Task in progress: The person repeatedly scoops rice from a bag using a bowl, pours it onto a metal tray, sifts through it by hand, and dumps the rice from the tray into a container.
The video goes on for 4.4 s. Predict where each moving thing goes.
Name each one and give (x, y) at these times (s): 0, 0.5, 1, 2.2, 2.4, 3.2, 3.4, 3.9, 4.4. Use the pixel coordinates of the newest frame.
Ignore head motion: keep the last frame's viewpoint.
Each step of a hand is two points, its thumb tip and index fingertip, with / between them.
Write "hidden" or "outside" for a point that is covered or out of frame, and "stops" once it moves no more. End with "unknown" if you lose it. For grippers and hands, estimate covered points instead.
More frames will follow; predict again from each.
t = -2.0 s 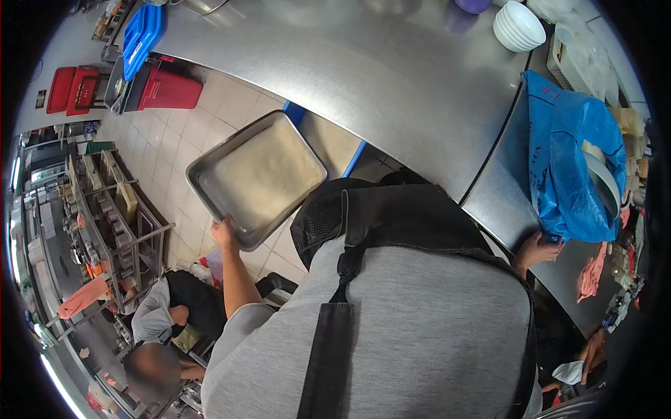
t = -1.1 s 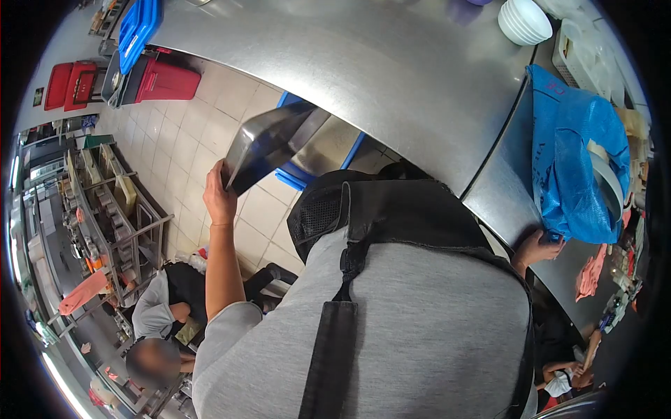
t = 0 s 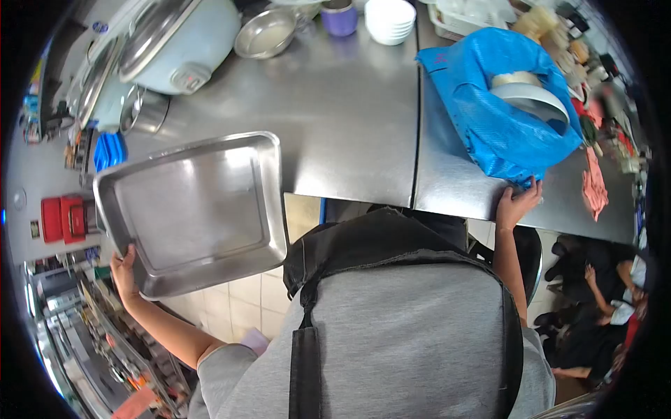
rectangular metal tray: (192, 213) (229, 175) (318, 128) (338, 126) stops
pink cloth: (594, 186) (594, 186) (594, 186) (570, 186) (496, 210) (486, 219) (482, 208) (592, 175) (571, 181)
left hand: (131, 247)/(130, 245) (171, 195)/(168, 190) (243, 157)/(236, 141) (534, 199)/(527, 192) (519, 206)/(523, 204) (522, 214)/(528, 216) (500, 212)/(510, 199) (478, 182)/(493, 173) (535, 121)/(553, 88)
right hand: (512, 188)/(534, 175) (513, 193)/(536, 180) (519, 198)/(545, 194) (581, 203)/(577, 192) (511, 237)/(517, 205) (527, 207)/(515, 207) (550, 198)/(529, 211) (624, 170)/(631, 176) (539, 175)/(555, 169)

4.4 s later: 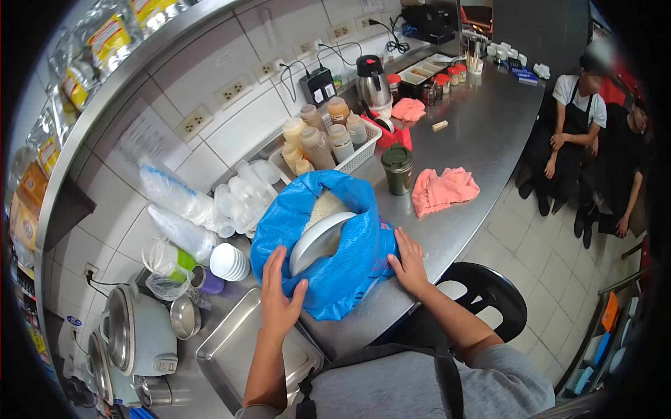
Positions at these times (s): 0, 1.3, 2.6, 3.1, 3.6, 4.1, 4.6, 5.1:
large white bowl: (320, 240) (335, 213) (289, 234) (272, 234) (217, 291) (228, 366) (188, 371) (192, 333)
blue woven rice bag: (325, 246) (334, 249) (339, 251) (331, 248) (323, 248) stops
left hand: (302, 279)/(284, 250) (325, 228)/(327, 201) (241, 226)/(257, 227) (227, 241)/(244, 235) (177, 308)/(192, 295) (190, 380)/(197, 374) (176, 394)/(164, 385) (178, 355)/(168, 349)
right hand: (389, 256)/(398, 231) (365, 293)/(380, 246) (351, 297)/(364, 251) (353, 297)/(364, 251) (351, 295)/(365, 248) (350, 296)/(363, 249) (364, 286)/(378, 249) (376, 287)/(382, 261)

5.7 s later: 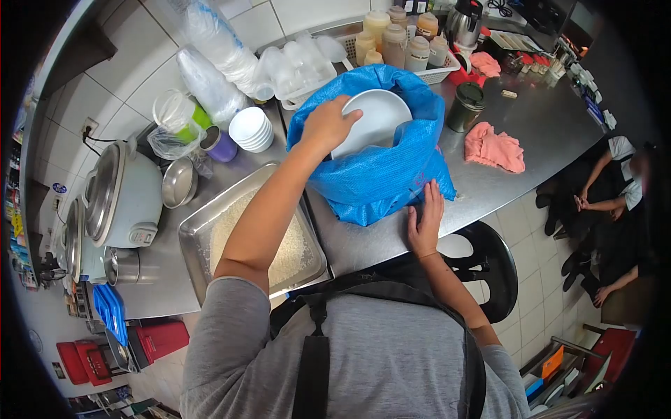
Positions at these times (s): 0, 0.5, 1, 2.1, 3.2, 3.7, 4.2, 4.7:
large white bowl: (371, 122) (361, 121) (351, 129) stops
left hand: (358, 114)/(351, 97) (330, 143)/(339, 119) (191, 255)/(188, 245) (233, 237)/(224, 224) (245, 293)/(243, 275) (282, 268)/(273, 240) (274, 199)/(267, 179) (276, 230)/(269, 211)

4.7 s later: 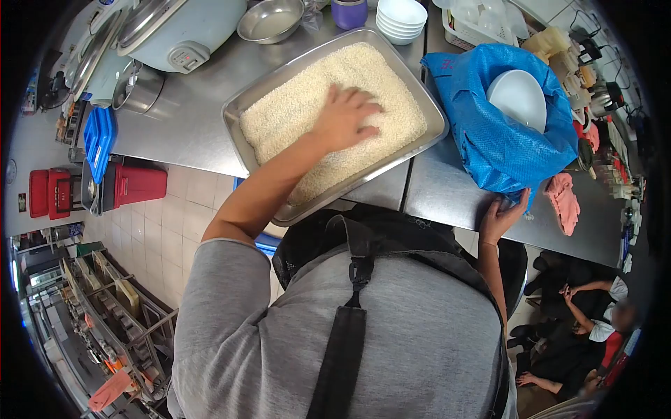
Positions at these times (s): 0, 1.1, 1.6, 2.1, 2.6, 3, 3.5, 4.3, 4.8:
rectangular metal tray: (332, 124) (331, 126) (329, 125) (290, 140) (217, 202) (204, 250) (221, 246) (234, 225) (216, 228)
left hand: (375, 129)/(378, 104) (283, 129)/(287, 146) (241, 118)/(240, 100) (208, 168)/(191, 163) (197, 263)/(202, 260) (212, 305)/(217, 300) (215, 293)/(216, 293) (213, 268)/(205, 250) (183, 273)/(175, 253)

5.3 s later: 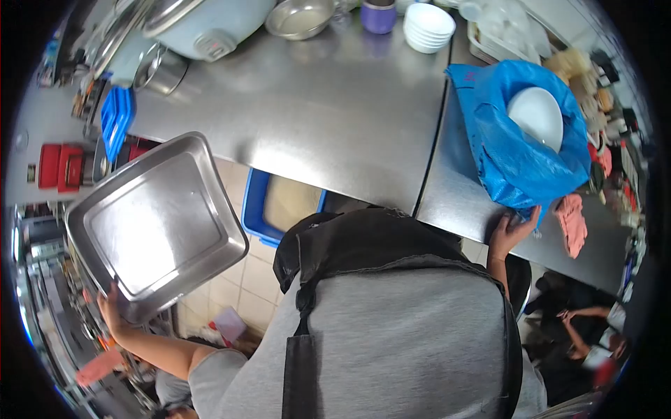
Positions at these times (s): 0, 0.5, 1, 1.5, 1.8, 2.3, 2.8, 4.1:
rectangular metal tray: (157, 225) (273, 143) (366, 129) stops
large white bowl: (535, 118) (535, 118) (535, 118) (535, 118) (535, 118) (529, 143) (502, 153) (501, 144)
blue woven rice bag: (522, 134) (522, 134) (522, 134) (531, 149) (533, 158) (523, 149) (555, 165) (503, 158)
left hand: (111, 283)/(107, 279) (200, 182)/(199, 179) (290, 79)/(285, 58) (523, 98)/(519, 79) (530, 96)/(546, 74) (542, 126)/(552, 111) (512, 114)/(524, 104) (516, 108)/(504, 107)
right hand: (510, 214)/(537, 206) (511, 218)/(540, 207) (554, 187)/(580, 177) (531, 211)/(541, 217) (522, 257)/(534, 256) (587, 187)/(597, 171) (608, 206)/(622, 190) (511, 190)/(537, 196)

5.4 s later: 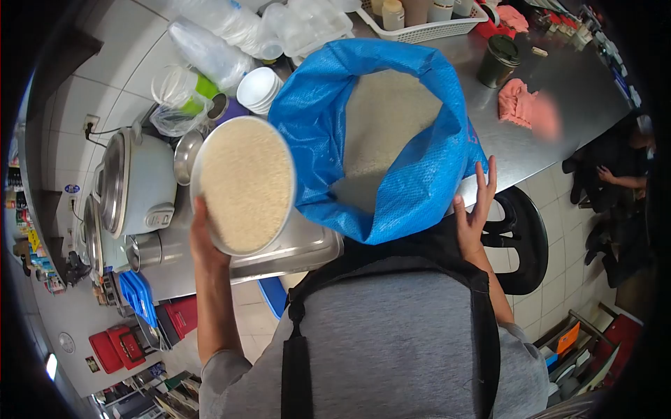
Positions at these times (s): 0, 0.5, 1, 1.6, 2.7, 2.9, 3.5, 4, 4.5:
large white bowl: (243, 185) (228, 228) (174, 231) (256, 134) (392, 136) stops
blue woven rice bag: (375, 141) (375, 141) (375, 141) (375, 141) (391, 150) (389, 149) (389, 149) (392, 146) (397, 103)
left hand: (200, 198)/(219, 184) (190, 240)/(197, 234) (156, 257)/(144, 249) (208, 169)/(195, 158) (304, 174)/(290, 138) (245, 196)/(240, 173) (227, 221)/(223, 208) (301, 228)/(298, 214) (387, 170)/(385, 155)
right hand: (455, 193)/(478, 162) (450, 198)/(468, 170) (454, 206)/(466, 186) (456, 187)/(460, 177) (457, 184)/(471, 173) (461, 193)/(474, 181) (547, 190)/(554, 177) (400, 229)/(410, 197) (430, 139)/(430, 118)

